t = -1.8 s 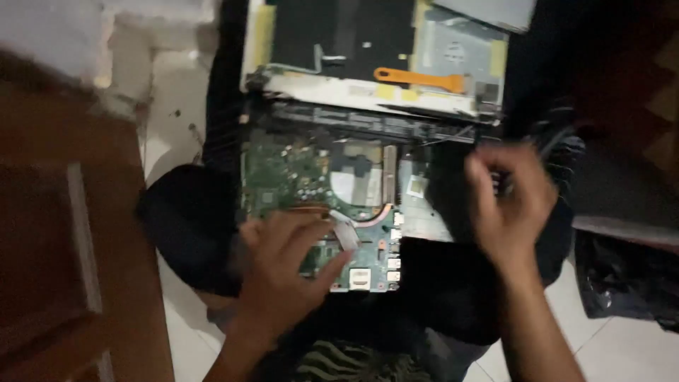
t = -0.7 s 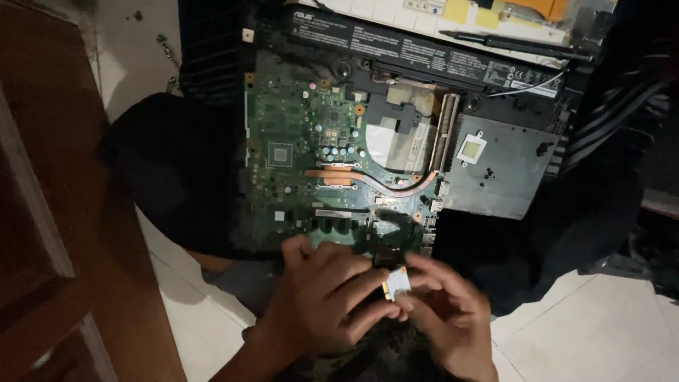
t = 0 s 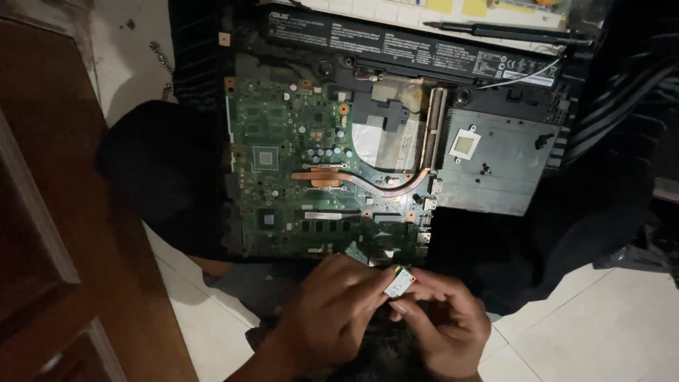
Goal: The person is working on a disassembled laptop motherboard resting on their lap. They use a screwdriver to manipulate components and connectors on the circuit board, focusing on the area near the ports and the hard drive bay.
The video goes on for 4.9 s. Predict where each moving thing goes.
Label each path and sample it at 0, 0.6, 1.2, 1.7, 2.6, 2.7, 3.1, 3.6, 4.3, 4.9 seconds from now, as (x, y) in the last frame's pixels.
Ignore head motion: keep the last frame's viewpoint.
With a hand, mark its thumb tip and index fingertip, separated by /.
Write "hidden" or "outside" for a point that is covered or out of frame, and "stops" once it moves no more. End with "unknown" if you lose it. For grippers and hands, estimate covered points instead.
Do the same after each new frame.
small wireless card with white label: (399, 282) (393, 278) (391, 269) (393, 230) stops
left hand: (381, 299)/(392, 274) (389, 292)/(390, 263) (385, 284)/(385, 258) (386, 247)/(387, 224) (386, 243)/(372, 220) (385, 243)/(372, 223) (388, 242)/(375, 229) (385, 239)/(378, 232) (375, 238)/(382, 235) (376, 238)/(379, 238)
right hand: (394, 303)/(414, 275) (413, 289)/(400, 301) (398, 284)/(404, 271) (406, 274)/(418, 254) (403, 246)/(406, 224) (404, 243)/(407, 225) (410, 240)/(404, 224) (406, 240)/(405, 222) (403, 240)/(403, 222) (400, 245)/(403, 229)

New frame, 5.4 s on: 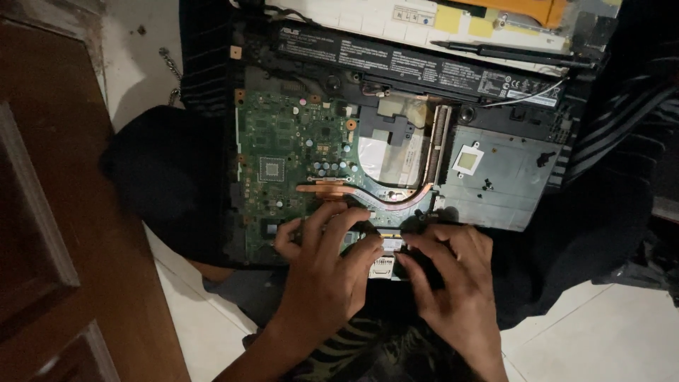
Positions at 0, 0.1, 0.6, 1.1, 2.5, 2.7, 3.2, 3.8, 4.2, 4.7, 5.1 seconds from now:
left hand: (377, 248)/(377, 253) (376, 246)/(377, 255) (377, 250)/(377, 252) (374, 249)/(377, 254) (379, 251)/(377, 230) (378, 250)/(376, 233) (378, 251)/(377, 236) (376, 252)/(379, 234) (375, 250)/(378, 250) (379, 249)/(383, 234) (382, 249)/(385, 236)
right hand: (400, 256)/(405, 238) (399, 257)/(404, 239) (403, 255)/(402, 243) (401, 258)/(402, 239) (397, 257)/(402, 245) (391, 262)/(400, 246) (390, 268)/(400, 246) (388, 272)/(400, 248) (389, 273)/(399, 247) (412, 260)/(421, 241) (404, 253)/(405, 223)

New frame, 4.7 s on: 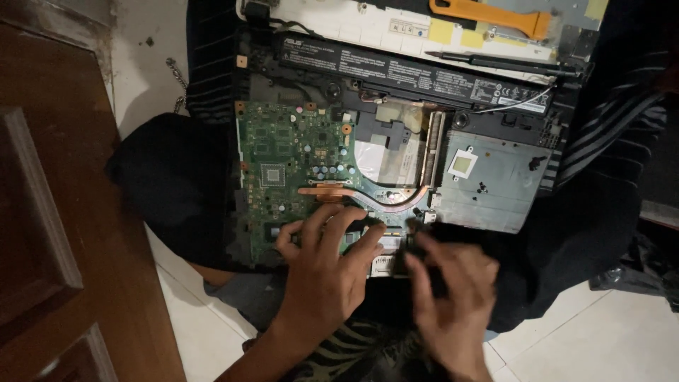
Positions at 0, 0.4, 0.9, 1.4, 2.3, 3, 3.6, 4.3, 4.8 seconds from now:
black screwdriver: (505, 64) (505, 64) (505, 64) (505, 64) (505, 64) (506, 71) outside outside outside
left hand: (377, 248)/(381, 234) (380, 250)/(383, 236) (379, 253)/(385, 233) (380, 253)/(383, 234) (387, 256)/(378, 231) (385, 258)/(381, 234) (439, 220)/(448, 213) (468, 155)/(480, 144) (541, 176)/(528, 185)
right hand: (409, 259)/(417, 240) (401, 252)/(402, 223) (400, 249)/(403, 227) (401, 251)/(404, 228) (519, 189)/(528, 179) (528, 81)/(537, 62) outside outside outside

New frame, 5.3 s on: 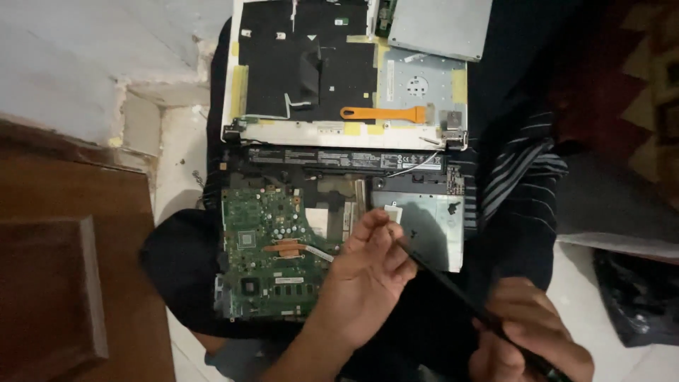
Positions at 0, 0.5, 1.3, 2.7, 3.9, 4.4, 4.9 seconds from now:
black screwdriver: (483, 315) (416, 317) (402, 296) (405, 312) (333, 321) (315, 320) (314, 322)
tiny screw: (390, 232) (356, 243) (345, 249) (355, 285) (305, 301) (296, 300) (295, 302)
left hand: (389, 236)/(380, 222) (359, 253)/(362, 226) (333, 246)/(337, 219) (320, 303)/(315, 280) (304, 311)/(318, 293) (307, 310)/(316, 289) (305, 314)/(313, 297)
right hand: (510, 344)/(515, 327) (448, 348)/(456, 338) (421, 308)/(438, 301) (424, 319)/(439, 310) (349, 345)/(351, 333) (333, 341)/(335, 330) (333, 344)/(333, 333)

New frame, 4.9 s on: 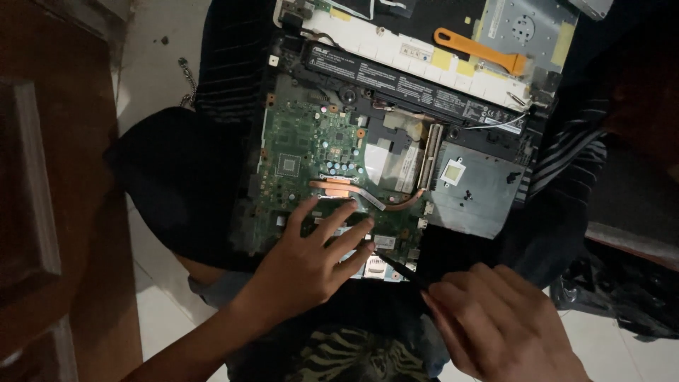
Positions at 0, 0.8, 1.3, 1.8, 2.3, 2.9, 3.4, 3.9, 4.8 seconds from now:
black screwdriver: (415, 279) (403, 276) (404, 271) (402, 275) (400, 271) (395, 270) stops
right hand: (422, 302)/(432, 292) (407, 309)/(419, 288) (413, 317)/(414, 269) (421, 316)/(411, 284) (396, 294)/(437, 301) (393, 293)/(416, 283) (388, 287)/(438, 303) (391, 291)/(435, 306) (388, 290)/(432, 311)

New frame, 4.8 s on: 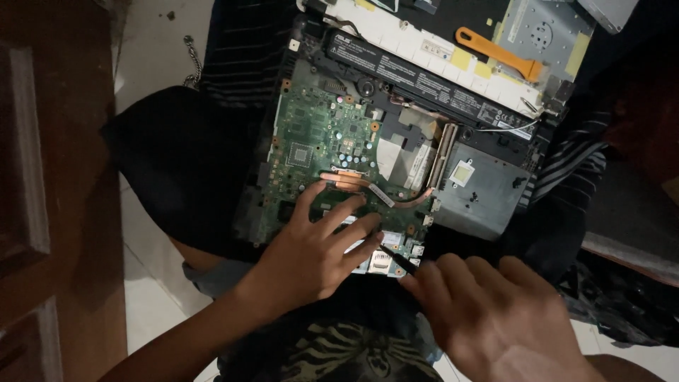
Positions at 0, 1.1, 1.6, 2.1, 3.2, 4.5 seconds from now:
left hand: (364, 253)/(378, 237) (364, 250)/(378, 234) (366, 251)/(375, 237) (354, 296)/(363, 280) (369, 252)/(334, 286) (365, 247)/(369, 245)
right hand: (401, 285)/(445, 308) (422, 292)/(424, 294) (419, 280)/(421, 288) (450, 301)/(424, 268) (408, 344)/(419, 285) (542, 313)/(521, 286)

